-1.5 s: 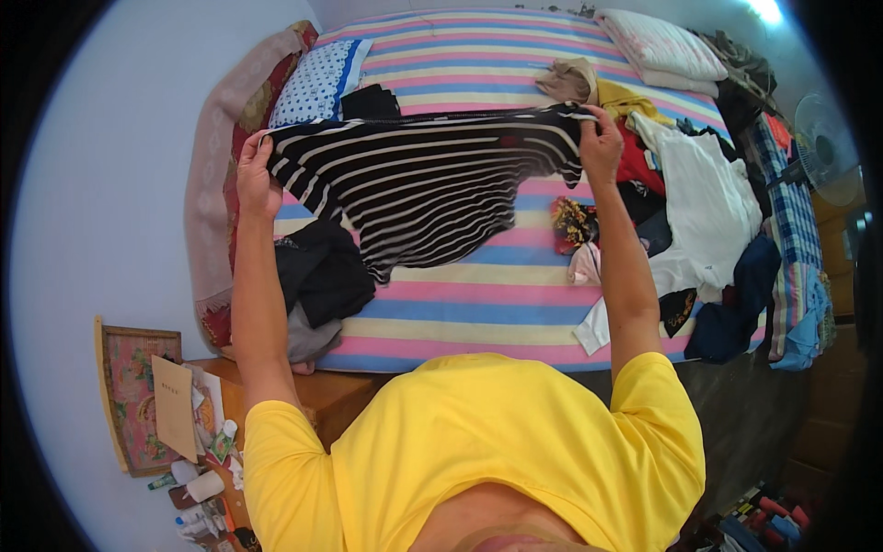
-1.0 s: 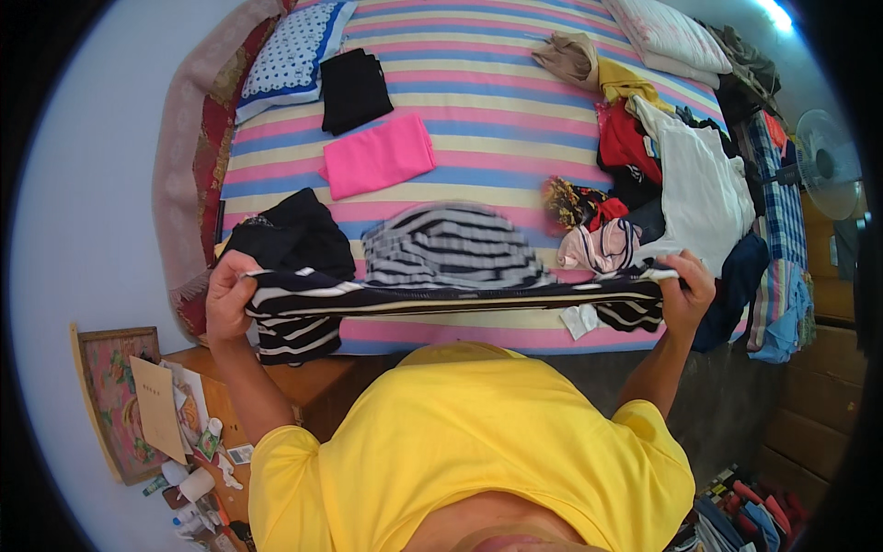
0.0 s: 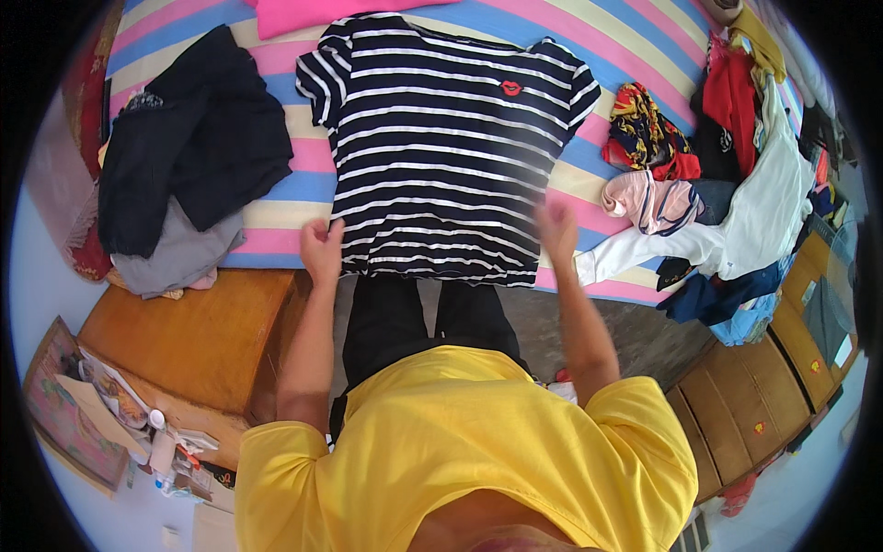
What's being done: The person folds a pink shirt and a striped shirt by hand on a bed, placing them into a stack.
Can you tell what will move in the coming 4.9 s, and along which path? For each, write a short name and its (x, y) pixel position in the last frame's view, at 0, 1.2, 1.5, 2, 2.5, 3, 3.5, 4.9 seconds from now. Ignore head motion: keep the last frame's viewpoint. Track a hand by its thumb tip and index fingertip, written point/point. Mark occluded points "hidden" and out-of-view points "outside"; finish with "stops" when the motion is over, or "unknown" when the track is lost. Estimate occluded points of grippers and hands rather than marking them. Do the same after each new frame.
navy and white striped shirt: (441, 155) (447, 156) (455, 151) (460, 161) (453, 165) (465, 160) (456, 163) (464, 174)
left hand: (337, 221)/(322, 226) (414, 267)/(412, 247) (417, 287)/(412, 264) (367, 151)/(359, 156) (356, 103)/(351, 108) (398, 252)/(379, 239) (420, 293)/(420, 276) (565, 77)/(575, 75)
right hand: (536, 207)/(548, 205) (407, 39)/(405, 31) (461, 70)/(466, 59) (411, 239)/(425, 235) (421, 271)/(421, 267) (425, 148)/(438, 151) (454, 70)/(473, 67) (527, 285)/(529, 287)

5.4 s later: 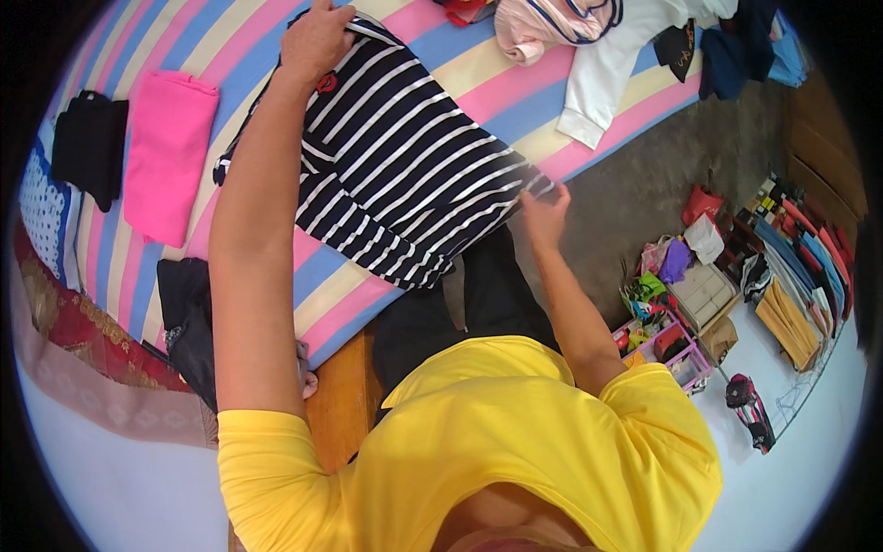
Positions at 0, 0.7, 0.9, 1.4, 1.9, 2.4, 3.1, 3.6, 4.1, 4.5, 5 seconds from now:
navy and white striped shirt: (397, 163) (373, 165) (375, 161) (369, 163) (367, 175) (359, 169) (361, 177) (369, 165) (315, 138) (315, 127) (398, 154)
left hand: (350, 26)/(357, 12) (303, 127)/(302, 112) (326, 87)/(319, 64) (328, 126)/(327, 107) (353, 132)/(356, 123) (411, 141)/(407, 152) (396, 159)/(368, 139) (429, 268)/(427, 261) (261, 170)/(275, 157) (326, 171)/(321, 174) (475, 237)/(460, 213)
right hand: (531, 192)/(550, 191) (524, 225)/(529, 213) (512, 223)/(523, 196) (522, 222)/(524, 211) (517, 241)/(516, 233) (484, 218)/(490, 207) (481, 212)/(492, 199) (490, 228)/(485, 217) (351, 80)/(352, 88) (376, 123)/(390, 105) (519, 114)/(522, 121)

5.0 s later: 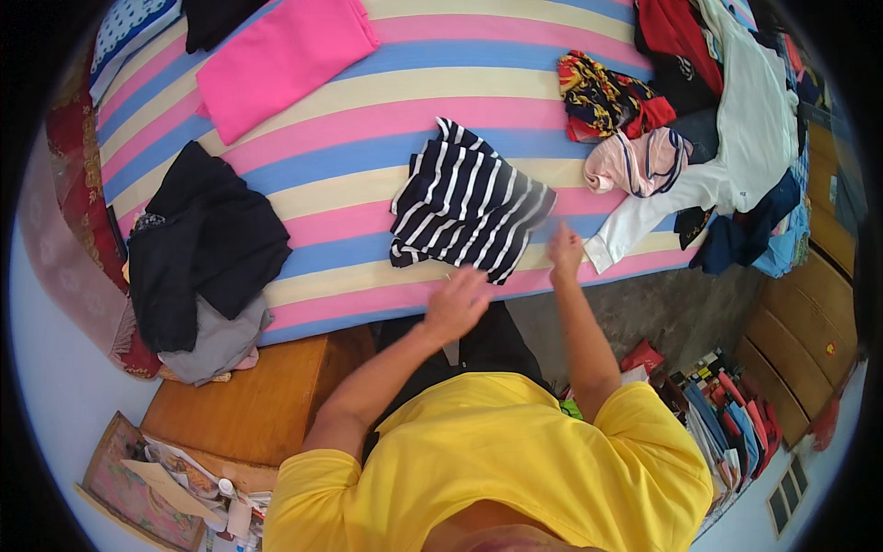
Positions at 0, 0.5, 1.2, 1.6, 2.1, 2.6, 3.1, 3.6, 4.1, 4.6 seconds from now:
navy and white striped shirt: (466, 203) (476, 210) (478, 214) (480, 205) (268, 59) (280, 58) (274, 61) (276, 61) (287, 57) (163, 95)
pink shirt: (287, 62) (287, 62) (287, 62) (287, 62) (287, 62) (287, 62) (287, 62) (287, 62) (290, 58) (223, 68)
left hand: (490, 298)/(488, 274) (463, 162)/(463, 145) (434, 178)/(405, 167) (434, 187)/(431, 181) (229, 81)/(223, 84) (282, 86)/(260, 64) (281, 136)/(267, 111) (246, 135)/(245, 129) (269, 84)/(259, 93) (135, 134)/(116, 145)
right hand: (557, 222)/(554, 229) (526, 207)/(553, 201) (536, 219)/(541, 225) (530, 201)/(532, 188) (335, 2)/(347, 3) (306, 62)/(307, 30) (309, 60)/(310, 29) (308, 60)/(308, 30) (325, 30)/(358, 16) (209, 68)/(225, 45)

